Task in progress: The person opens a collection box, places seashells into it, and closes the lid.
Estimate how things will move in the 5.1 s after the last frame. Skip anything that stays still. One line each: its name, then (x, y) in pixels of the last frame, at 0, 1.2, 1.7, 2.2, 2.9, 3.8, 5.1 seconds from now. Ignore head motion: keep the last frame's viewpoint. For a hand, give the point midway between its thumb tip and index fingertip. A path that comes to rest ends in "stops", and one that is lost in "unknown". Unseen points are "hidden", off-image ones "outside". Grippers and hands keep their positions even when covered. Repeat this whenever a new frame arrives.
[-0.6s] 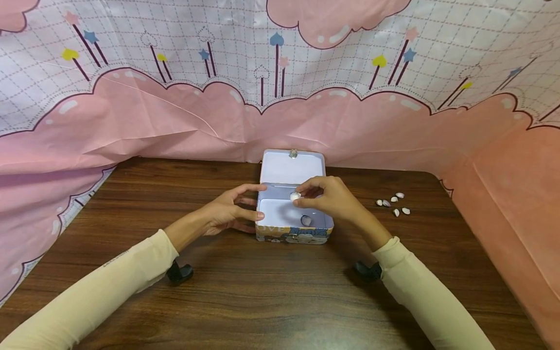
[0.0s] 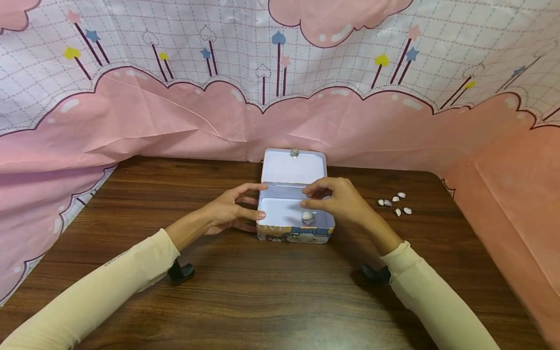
small white seashell: (408, 211) (408, 211) (408, 211) (408, 211) (408, 211) (407, 211) (391, 201)
right hand: (305, 198) (341, 196) (363, 200) (388, 198) (408, 208) (408, 210) (391, 201)

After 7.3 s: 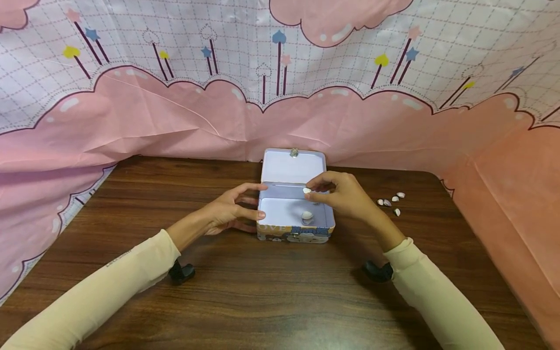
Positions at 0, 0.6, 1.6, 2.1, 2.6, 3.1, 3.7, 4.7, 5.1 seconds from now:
small white seashell: (306, 191) (297, 208) stops
small white seashell: (397, 212) (397, 212) (397, 212) (397, 212) (397, 212) (397, 212) (396, 211) (393, 196) (383, 189)
right hand: (309, 192) (306, 193) (351, 192) (385, 195) (396, 206) (396, 212) (396, 212) (393, 196) (383, 189)

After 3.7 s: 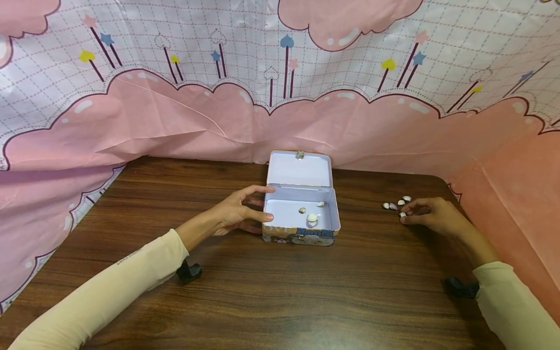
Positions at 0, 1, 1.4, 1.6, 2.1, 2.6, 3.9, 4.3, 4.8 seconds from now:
small white seashell: (403, 215) (399, 200) (389, 192) (382, 188) (365, 183) (346, 184) (303, 193) (285, 202) (285, 202)
right hand: (402, 216) (399, 200) (389, 192) (383, 189) (366, 184) (347, 186) (306, 195) (307, 196) (321, 194)

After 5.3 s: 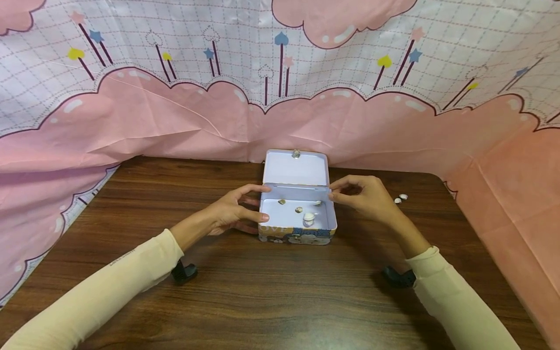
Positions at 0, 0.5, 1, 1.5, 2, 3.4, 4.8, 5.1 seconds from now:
small grayish seashell: (389, 205) (389, 205) (389, 205) (389, 205) (389, 205) (373, 199) (329, 193) (318, 192)
right hand: (332, 192) (352, 197) (380, 200) (389, 207) (389, 206) (372, 199) (330, 193) (319, 194)

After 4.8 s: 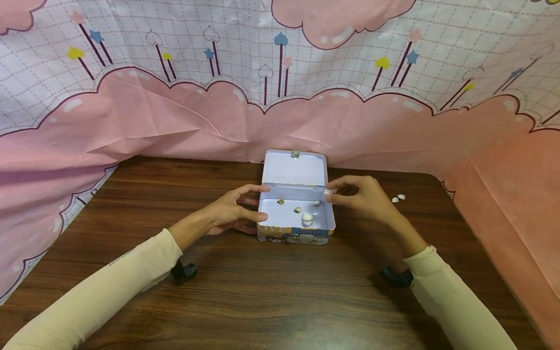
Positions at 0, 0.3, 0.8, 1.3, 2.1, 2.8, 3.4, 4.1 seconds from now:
small grayish seashell: (328, 193) (317, 192) (300, 199) (286, 224) stops
right hand: (329, 193) (318, 194) (303, 202) (306, 201) (322, 197) (351, 200) (372, 205) (391, 204)

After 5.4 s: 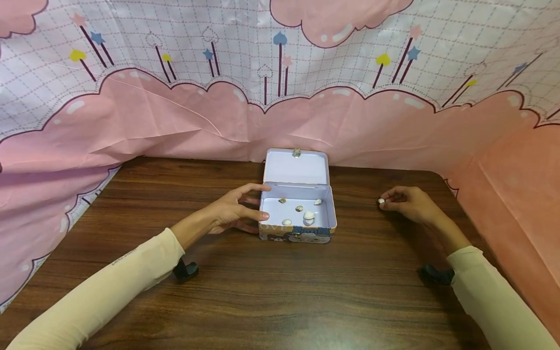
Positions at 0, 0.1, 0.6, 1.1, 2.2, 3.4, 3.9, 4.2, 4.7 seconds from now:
small white seashell: (382, 201) (382, 201) (377, 195) (361, 189) (320, 185) (300, 203) stops
right hand: (382, 201) (382, 201) (378, 194) (362, 189) (323, 185) (359, 182) (388, 179) (396, 181) (405, 187)

